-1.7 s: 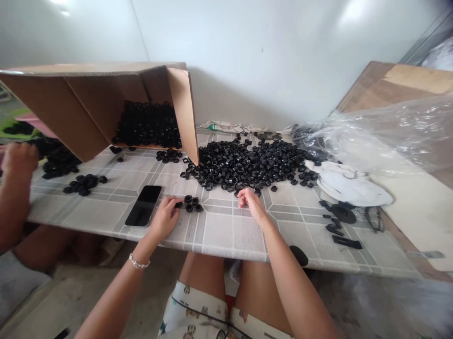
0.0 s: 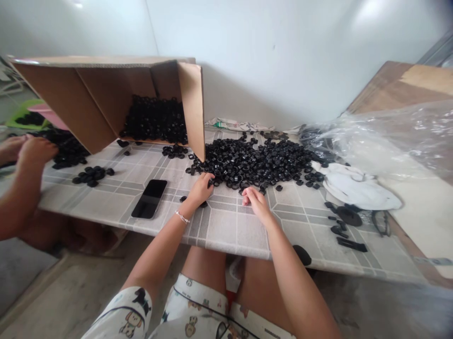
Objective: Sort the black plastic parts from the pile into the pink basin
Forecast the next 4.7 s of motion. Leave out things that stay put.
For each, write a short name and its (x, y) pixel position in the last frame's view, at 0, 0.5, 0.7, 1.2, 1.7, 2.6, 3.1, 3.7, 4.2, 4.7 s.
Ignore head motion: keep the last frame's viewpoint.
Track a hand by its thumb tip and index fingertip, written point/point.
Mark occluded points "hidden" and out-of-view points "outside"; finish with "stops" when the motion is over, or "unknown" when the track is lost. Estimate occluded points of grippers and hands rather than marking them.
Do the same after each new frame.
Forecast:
black plastic ring part: (210, 182) (210, 183) (210, 183) (211, 183) (213, 180) (238, 177) (238, 178) (245, 184) (242, 186) (243, 188)
left hand: (210, 186)/(215, 180) (212, 186)/(215, 182) (213, 186)/(216, 182) (213, 185)/(216, 181) (212, 183)/(216, 180) (236, 182)/(239, 172) (236, 178)/(239, 173) (244, 187)/(241, 185) (244, 190)/(242, 184) (247, 195)/(243, 189)
right hand: (248, 189)/(244, 196) (244, 192)/(242, 197) (243, 192)/(242, 197) (243, 192)/(243, 197) (250, 188)/(248, 194) (284, 182)/(282, 178) (277, 178)/(282, 176) (248, 188)/(251, 183) (244, 191)/(244, 185) (246, 188)/(249, 196)

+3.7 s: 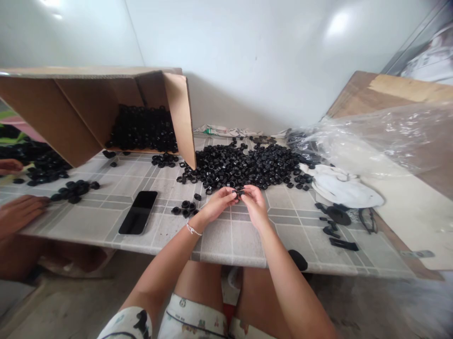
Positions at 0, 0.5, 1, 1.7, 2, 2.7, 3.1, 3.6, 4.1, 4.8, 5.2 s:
black plastic ring part: (238, 192) (235, 193) (236, 196) (234, 190) (234, 190) (234, 190) (235, 192) (237, 197) (239, 196) (220, 193) (180, 199)
left hand: (237, 195)/(235, 194) (238, 199)/(236, 192) (241, 203)/(237, 197) (234, 193)/(231, 190) (234, 192)/(231, 189) (233, 192)/(230, 189) (235, 193)/(232, 190) (238, 194)/(235, 202) (241, 197)/(236, 202) (222, 198)/(219, 191) (178, 203)/(184, 197)
right hand: (242, 196)/(244, 190) (237, 199)/(237, 193) (239, 196)/(243, 204) (247, 191)/(239, 190) (250, 191)/(240, 194) (248, 192)/(240, 196) (246, 192)/(238, 190) (237, 202)/(239, 203) (240, 198)/(241, 205) (244, 193)/(238, 202) (236, 198)/(234, 196)

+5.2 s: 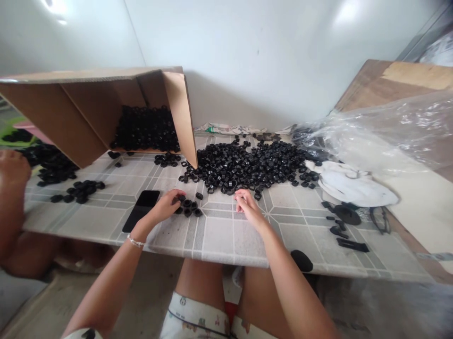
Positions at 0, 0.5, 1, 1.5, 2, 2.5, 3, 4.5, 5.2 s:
black plastic ring part: (199, 196) (200, 192) (237, 190) (237, 193) (235, 190) (235, 190) (237, 190) (231, 189) (232, 188)
left hand: (180, 202)/(185, 196) (204, 194)/(204, 194) (244, 194)/(239, 192) (237, 193)/(240, 190) (234, 187)/(236, 188) (235, 190)/(236, 186) (238, 194)/(237, 188) (233, 189)/(231, 188) (232, 188)/(230, 187)
right hand: (238, 197)/(236, 194) (246, 191)/(242, 194) (258, 195)/(259, 194) (255, 194)/(258, 195) (261, 188)/(260, 184) (260, 184)/(260, 178) (239, 195)/(240, 189) (251, 189)/(241, 192) (246, 190)/(238, 188)

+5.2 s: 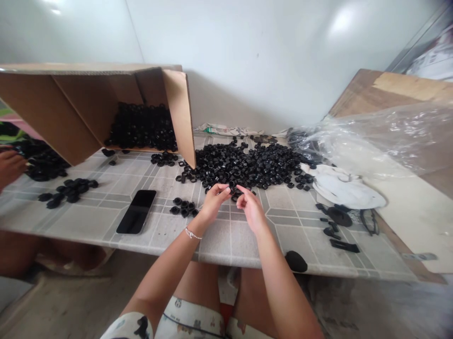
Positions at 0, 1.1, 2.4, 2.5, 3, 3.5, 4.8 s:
black plastic ring part: (230, 189) (238, 196) (230, 192) (208, 189) (161, 211) hidden (170, 209)
left hand: (230, 189)/(228, 189) (239, 197)/(238, 198) (231, 198)/(230, 190) (210, 195)/(209, 187) (169, 211)/(171, 204) (173, 202)/(175, 193) (239, 201)/(240, 193)
right hand: (245, 191)/(236, 190) (238, 197)/(238, 206) (242, 194)/(238, 202) (243, 193)/(237, 200) (239, 195)/(231, 205) (238, 194)/(232, 198) (253, 185)/(254, 183)

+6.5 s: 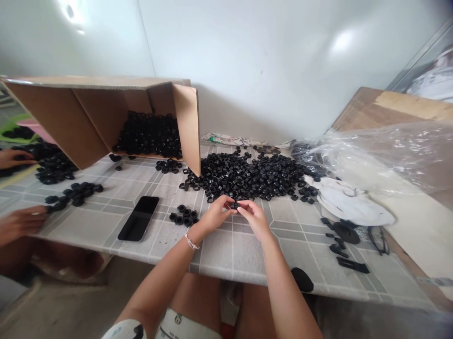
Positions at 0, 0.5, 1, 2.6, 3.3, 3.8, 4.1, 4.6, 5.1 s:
left hand: (235, 211)/(234, 204) (239, 213)/(237, 204) (243, 212)/(240, 205) (240, 208)/(238, 202) (235, 202)/(231, 198) (235, 201)/(229, 198) (239, 204)/(239, 204) (243, 208)/(242, 207) (242, 213)/(244, 206)
right hand: (238, 208)/(237, 204) (238, 207)/(238, 206) (256, 198)/(249, 212) unknown

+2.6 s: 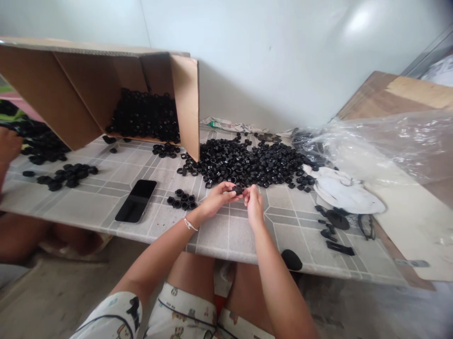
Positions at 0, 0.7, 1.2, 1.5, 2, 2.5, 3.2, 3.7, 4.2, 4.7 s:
black plastic ring part: (238, 190) (234, 185) (230, 186) (237, 190) (237, 192) (236, 195) (190, 185) (171, 189) stops
black plastic ring part: hidden hidden hidden hidden hidden (181, 171) (181, 171) (181, 171) (184, 170) (243, 185)
left hand: (237, 193)/(235, 188) (232, 188)/(228, 184) (232, 187)/(226, 184) (236, 189)/(236, 190) (239, 194)/(238, 193) (239, 199)/(240, 191) (190, 190)/(192, 177) (170, 195)/(174, 180) (186, 174)/(189, 168) (246, 192)/(247, 181)

